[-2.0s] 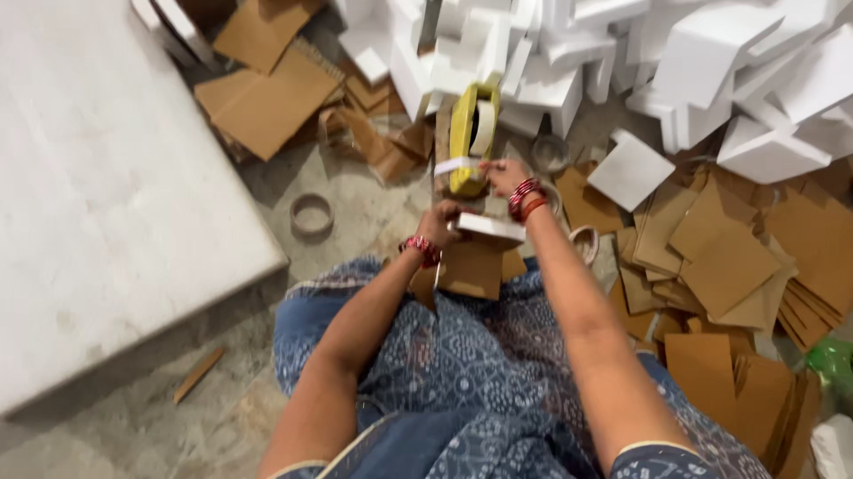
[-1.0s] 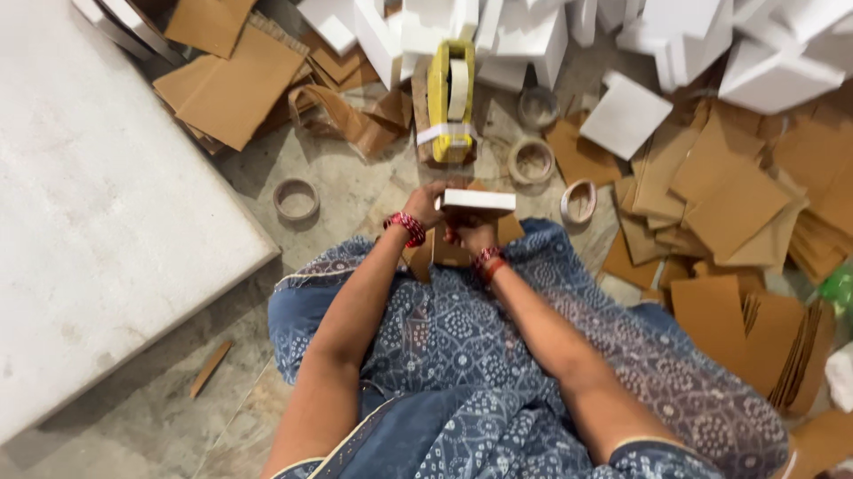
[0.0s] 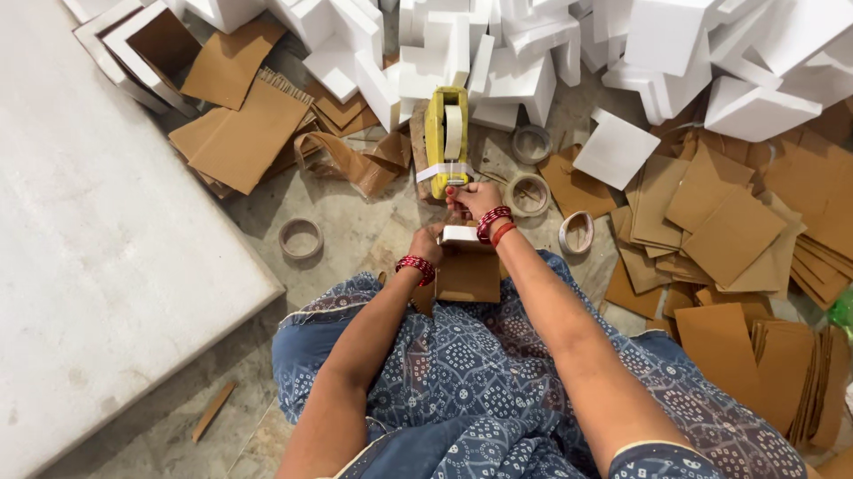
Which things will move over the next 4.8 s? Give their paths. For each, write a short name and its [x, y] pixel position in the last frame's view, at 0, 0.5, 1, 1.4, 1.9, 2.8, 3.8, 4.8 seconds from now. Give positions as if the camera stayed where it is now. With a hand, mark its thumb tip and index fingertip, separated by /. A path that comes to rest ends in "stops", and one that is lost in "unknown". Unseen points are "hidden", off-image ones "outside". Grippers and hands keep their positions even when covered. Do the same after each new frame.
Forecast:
white foam corner piece lined with cardboard: [468, 258] [465, 253] [465, 258] [481, 239] [444, 248] [448, 244] [451, 250] [456, 247]
left hand: [442, 243]/[452, 231] [438, 236]/[440, 210] [443, 240]/[448, 223] [456, 239]/[442, 222] [430, 232]/[446, 212] [433, 231]/[447, 212] [444, 233]/[456, 214] [439, 236]/[449, 219]
right hand: [450, 187]/[450, 193] [453, 217]/[461, 217] [456, 247]/[454, 216] [498, 228]/[518, 222] [495, 213]/[498, 209] [469, 250]/[469, 250] [463, 178]/[460, 183] [451, 218]/[447, 219]

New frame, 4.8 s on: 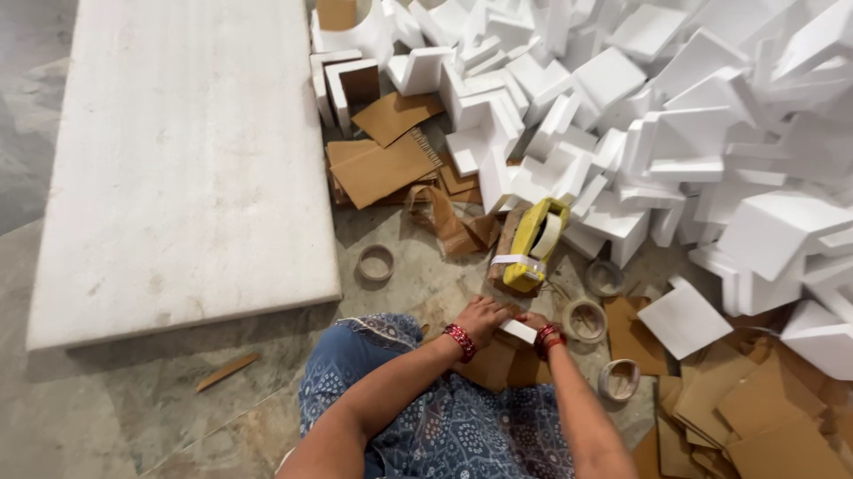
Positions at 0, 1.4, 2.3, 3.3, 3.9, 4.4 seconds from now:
white foam corner piece lined with cardboard: [504, 345] [529, 362] [530, 342] [526, 346] [523, 350] [522, 356]
left hand: [494, 327]/[510, 316] [522, 343]/[532, 323] [523, 329]/[531, 308] [516, 331]/[520, 314] [518, 335]/[519, 317] [524, 336]/[513, 311]
right hand: [508, 315]/[503, 315] [548, 277]/[552, 287] [535, 343]/[531, 344] [510, 349]/[514, 352] [526, 286]/[522, 288] [519, 314]/[532, 318]

